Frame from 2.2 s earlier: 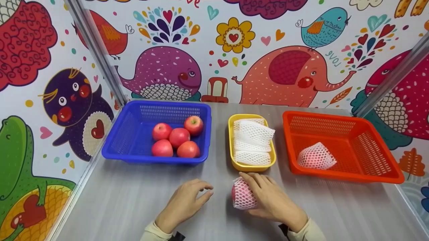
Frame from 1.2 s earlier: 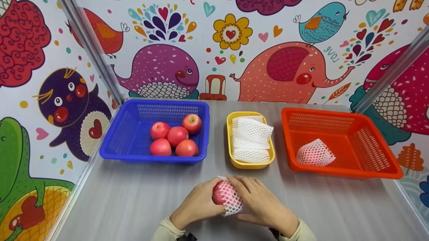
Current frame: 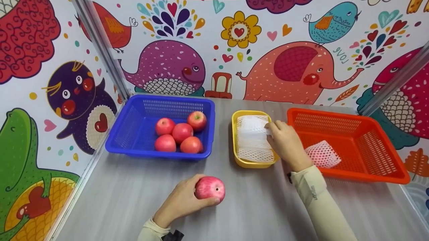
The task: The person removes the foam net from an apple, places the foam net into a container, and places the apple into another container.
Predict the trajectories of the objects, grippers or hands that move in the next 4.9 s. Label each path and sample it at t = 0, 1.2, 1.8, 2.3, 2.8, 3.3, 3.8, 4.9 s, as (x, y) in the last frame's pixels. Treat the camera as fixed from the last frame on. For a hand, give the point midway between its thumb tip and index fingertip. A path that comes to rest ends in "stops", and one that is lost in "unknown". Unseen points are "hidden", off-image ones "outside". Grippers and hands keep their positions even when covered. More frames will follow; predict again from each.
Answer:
pinkish-red apple: (210, 190) (210, 190) (209, 188) (166, 140) (139, 133) (142, 140) stops
white foam net: (255, 137) (260, 144) stops
left hand: (214, 191) (214, 191) (212, 188) (168, 142) (139, 135) (142, 138) (147, 140) (188, 177)
right hand: (267, 136) (271, 159) (274, 178) (274, 181) (275, 185) (274, 186) (275, 185) (292, 167)

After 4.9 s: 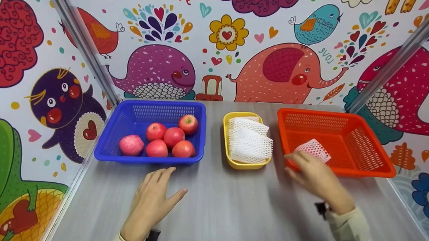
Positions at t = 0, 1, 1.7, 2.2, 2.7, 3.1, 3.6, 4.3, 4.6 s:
red and yellow apple: (309, 153) (305, 154) (295, 148) (257, 186) (248, 198) (251, 200) (250, 197) (234, 197) (233, 196)
white foam net: (313, 151) (302, 154) (292, 148) (252, 186) (244, 199) (249, 200) (247, 197) (232, 197) (230, 196)
left hand: (180, 182) (183, 186) (185, 186) (187, 189) (187, 192) (188, 193) (191, 193) (222, 197) (220, 197)
right hand: (284, 167) (301, 159) (290, 151) (253, 188) (245, 199) (248, 203) (248, 198) (234, 199) (231, 199)

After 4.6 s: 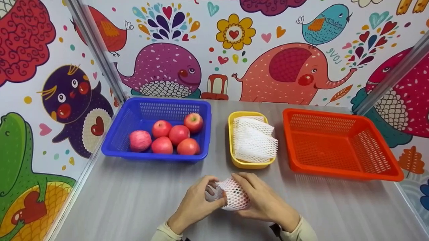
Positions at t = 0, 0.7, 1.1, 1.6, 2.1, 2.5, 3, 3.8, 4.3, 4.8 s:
red and yellow apple: (237, 194) (233, 196) (228, 196) (220, 194) (212, 195) (213, 197) (211, 197) stops
white foam net: (233, 194) (229, 196) (227, 196) (227, 195) (254, 144) (250, 103) (244, 117) (251, 112) stops
left hand: (223, 195) (224, 200) (223, 200) (218, 195) (214, 195) (214, 197) (213, 198) (215, 198) (214, 198) (213, 195)
right hand: (234, 197) (230, 199) (228, 201) (237, 199) (266, 148) (261, 110) (251, 124) (262, 133) (268, 174) (269, 181)

